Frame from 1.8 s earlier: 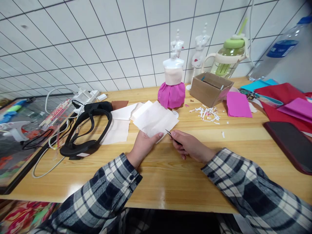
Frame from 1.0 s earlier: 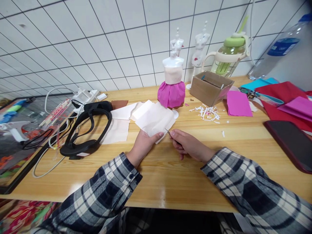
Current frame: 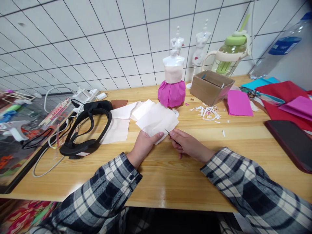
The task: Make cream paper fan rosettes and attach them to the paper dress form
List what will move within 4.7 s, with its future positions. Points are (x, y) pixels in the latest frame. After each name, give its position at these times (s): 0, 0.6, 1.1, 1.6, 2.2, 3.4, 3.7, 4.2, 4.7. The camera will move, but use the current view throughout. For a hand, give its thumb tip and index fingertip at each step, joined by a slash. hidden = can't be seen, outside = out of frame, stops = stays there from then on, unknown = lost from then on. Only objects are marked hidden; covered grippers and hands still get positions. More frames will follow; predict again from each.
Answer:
left hand: (165, 133)/(161, 120) (165, 133)/(162, 122) (165, 133)/(162, 122) (166, 134)/(163, 123) (159, 128)/(157, 117) (164, 132)/(158, 121) (164, 133)/(159, 121) (167, 135)/(162, 123) (167, 134)/(160, 121)

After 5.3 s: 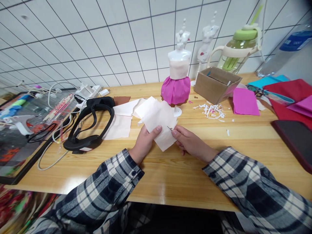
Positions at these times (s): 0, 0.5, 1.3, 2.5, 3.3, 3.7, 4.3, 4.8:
left hand: (162, 127)/(163, 120) (165, 129)/(160, 118) (166, 130)/(162, 120) (169, 132)/(165, 121) (167, 128)/(163, 117) (167, 128)/(163, 118) (166, 129)/(162, 116) (167, 131)/(162, 115)

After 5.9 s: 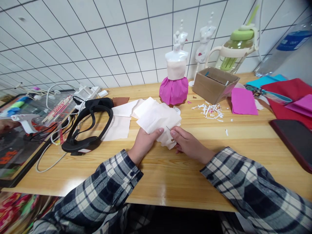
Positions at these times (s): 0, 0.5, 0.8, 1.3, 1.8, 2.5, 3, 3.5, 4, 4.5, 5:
left hand: (164, 128)/(159, 117) (165, 130)/(162, 118) (166, 130)/(163, 118) (161, 127)/(159, 116) (161, 127)/(158, 116) (162, 127)/(153, 111) (166, 130)/(156, 112) (165, 130)/(152, 110) stops

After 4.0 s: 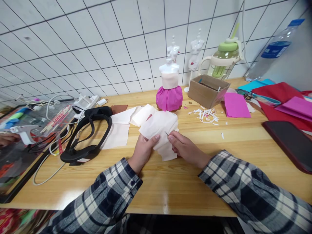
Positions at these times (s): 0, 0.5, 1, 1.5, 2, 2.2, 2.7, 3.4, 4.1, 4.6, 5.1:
left hand: (159, 134)/(151, 117) (157, 132)/(149, 117) (161, 135)/(150, 117) (161, 135)/(149, 117) (161, 135)/(150, 118) (161, 135)/(152, 118) (163, 137)/(154, 119) (164, 137)/(155, 119) (162, 136)/(157, 125) stops

